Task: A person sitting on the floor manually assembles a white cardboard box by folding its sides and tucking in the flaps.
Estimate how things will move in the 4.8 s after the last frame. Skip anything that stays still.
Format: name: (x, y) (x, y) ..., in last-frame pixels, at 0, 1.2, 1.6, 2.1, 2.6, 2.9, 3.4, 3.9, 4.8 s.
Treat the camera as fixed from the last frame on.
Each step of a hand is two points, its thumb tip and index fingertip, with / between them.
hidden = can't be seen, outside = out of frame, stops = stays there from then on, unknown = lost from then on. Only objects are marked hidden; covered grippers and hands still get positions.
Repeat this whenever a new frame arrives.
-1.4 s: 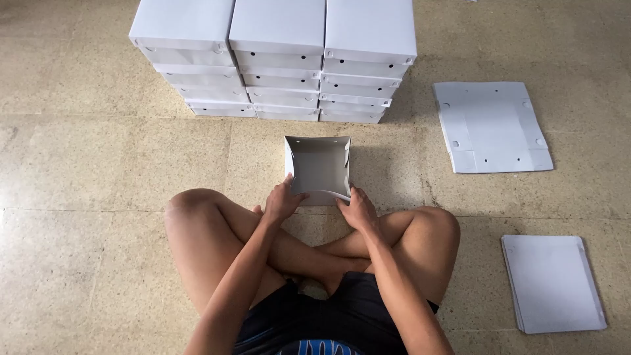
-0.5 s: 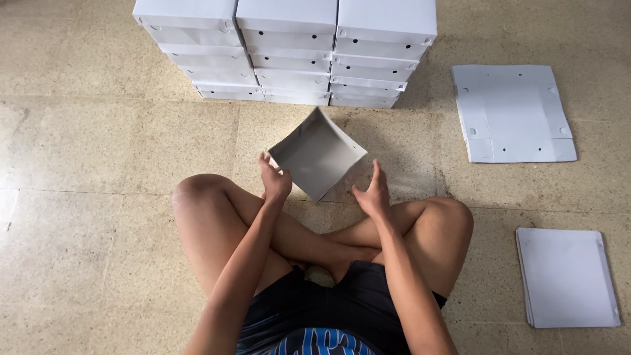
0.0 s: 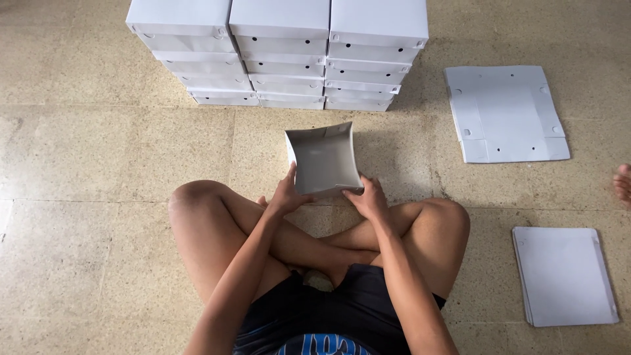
open white cardboard box with grey interior: (322, 162) (305, 151) (318, 158) (315, 151) (310, 157) (314, 161) (315, 160) (307, 147) (316, 157)
left hand: (316, 200)/(293, 164) (298, 172)/(278, 166) (317, 195)/(291, 164) (296, 180)/(260, 168) (295, 182)/(283, 173) (306, 190)/(288, 169) (304, 197)/(292, 167) (300, 176)/(264, 157) (315, 191)/(290, 159)
right hand: (341, 191)/(355, 176) (348, 201)/(344, 188) (340, 190)/(351, 173) (344, 195)/(352, 178) (342, 191)/(366, 161) (340, 187)/(349, 193) (339, 194)/(339, 173) (332, 208)/(320, 207) (335, 189)/(349, 175)

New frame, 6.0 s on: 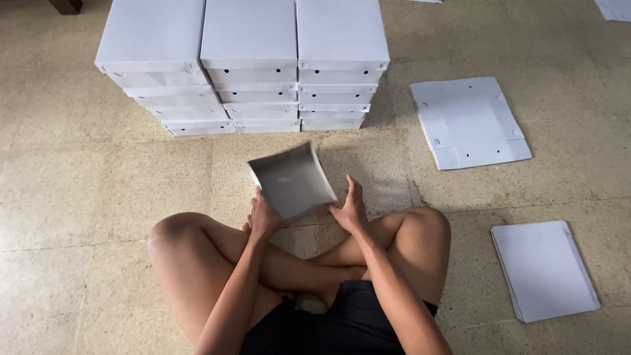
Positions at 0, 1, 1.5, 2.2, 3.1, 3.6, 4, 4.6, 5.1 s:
open white cardboard box with grey interior: (291, 182) (304, 180) (301, 179) (287, 175) (252, 166) (209, 163) (199, 167) (192, 167) (199, 165)
left hand: (273, 211)/(257, 187) (289, 215)/(272, 192) (279, 214)/(265, 191) (287, 208)/(291, 206) (295, 200)/(279, 201) (240, 193)/(238, 196) (240, 190)/(236, 186) (232, 185)/(228, 182) (282, 193)/(280, 174)
right hand: (332, 206)/(348, 176) (325, 212)/(334, 201) (317, 214)/(328, 190) (325, 214)/(321, 187) (336, 214)/(334, 201) (332, 215)/(331, 201) (325, 214)/(326, 202) (326, 218)/(325, 204) (334, 218)/(333, 205)

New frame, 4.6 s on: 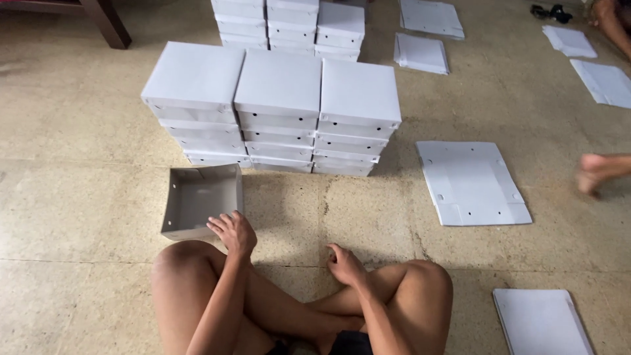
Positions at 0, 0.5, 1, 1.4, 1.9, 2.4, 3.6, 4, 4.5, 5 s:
white and grey cardboard lid sheet: (541, 325) (541, 325) (541, 325) (541, 325) (541, 325) (541, 325) (545, 319) (539, 314) (562, 298) (397, 212)
left hand: (240, 221)/(236, 219) (286, 233)/(286, 215) (366, 274)/(368, 270) (467, 300)/(453, 272) (487, 347)/(505, 328) (486, 341)/(509, 326) (492, 325)/(513, 317) (492, 312)/(520, 304) (488, 281)/(526, 271) (377, 226)/(368, 230)
right hand: (328, 261)/(328, 247) (336, 262)/(336, 249) (404, 254)/(414, 266) (486, 325)/(506, 312) (493, 347)/(524, 351) (495, 345)/(521, 344) (514, 343)/(527, 335) (503, 335)/(529, 344) (500, 337)/(529, 340) (491, 327)/(520, 327)

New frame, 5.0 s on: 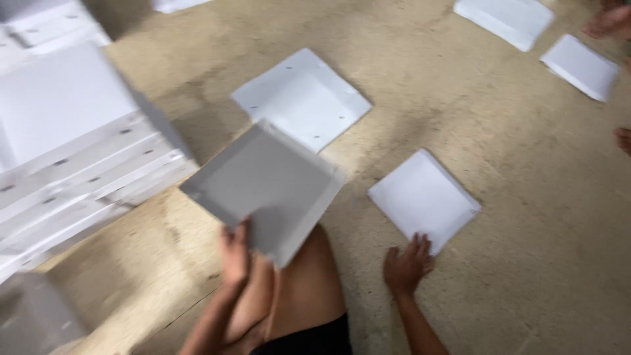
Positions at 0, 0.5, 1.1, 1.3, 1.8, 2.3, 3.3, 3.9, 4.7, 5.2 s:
white and grey cardboard lid sheet: (263, 191) (145, 269) (153, 309) (168, 293) (160, 275) (157, 273) (153, 278) (141, 285) (144, 279) (134, 281)
left hand: (244, 224)/(242, 227) (122, 295)/(100, 284) (112, 319)/(108, 298) (121, 307)/(110, 293) (210, 310)/(206, 302) (202, 304)/(203, 297) (214, 296)/(209, 297) (200, 297)/(197, 285) (199, 297)/(195, 282) (184, 300)/(187, 287)
right hand: (395, 250)/(416, 236) (353, 233)/(364, 217) (189, 268)/(217, 253) (200, 275)/(217, 265) (210, 271)/(218, 261) (223, 261)/(225, 259) (218, 274)/(222, 264) (209, 290)/(207, 276) (211, 277)/(211, 275) (204, 278)/(206, 275)

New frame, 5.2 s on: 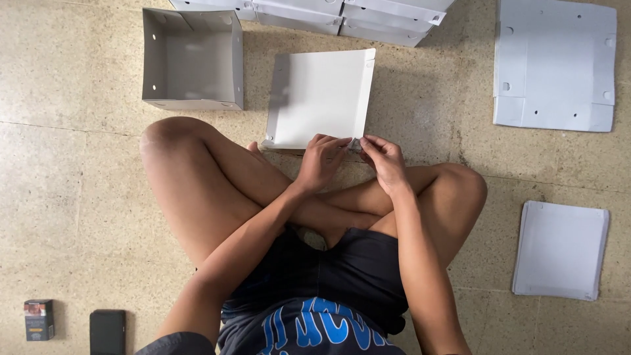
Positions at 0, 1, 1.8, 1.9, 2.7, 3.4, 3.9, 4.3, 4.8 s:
white and grey cardboard lid sheet: (319, 102) (317, 105) (316, 102) (316, 103) (314, 103) (312, 111) stops
left hand: (346, 146)/(350, 137) (353, 153)/(354, 146) (349, 147)/(353, 142) (349, 147)/(352, 142) (348, 147)/(349, 142) (349, 154)/(351, 153) stops
right hand: (361, 140)/(360, 138) (354, 147)/(357, 141) (356, 148)/(355, 138) (356, 148)/(355, 138) (356, 147)/(354, 135) (350, 152)/(355, 143) (352, 153)/(352, 151) stops

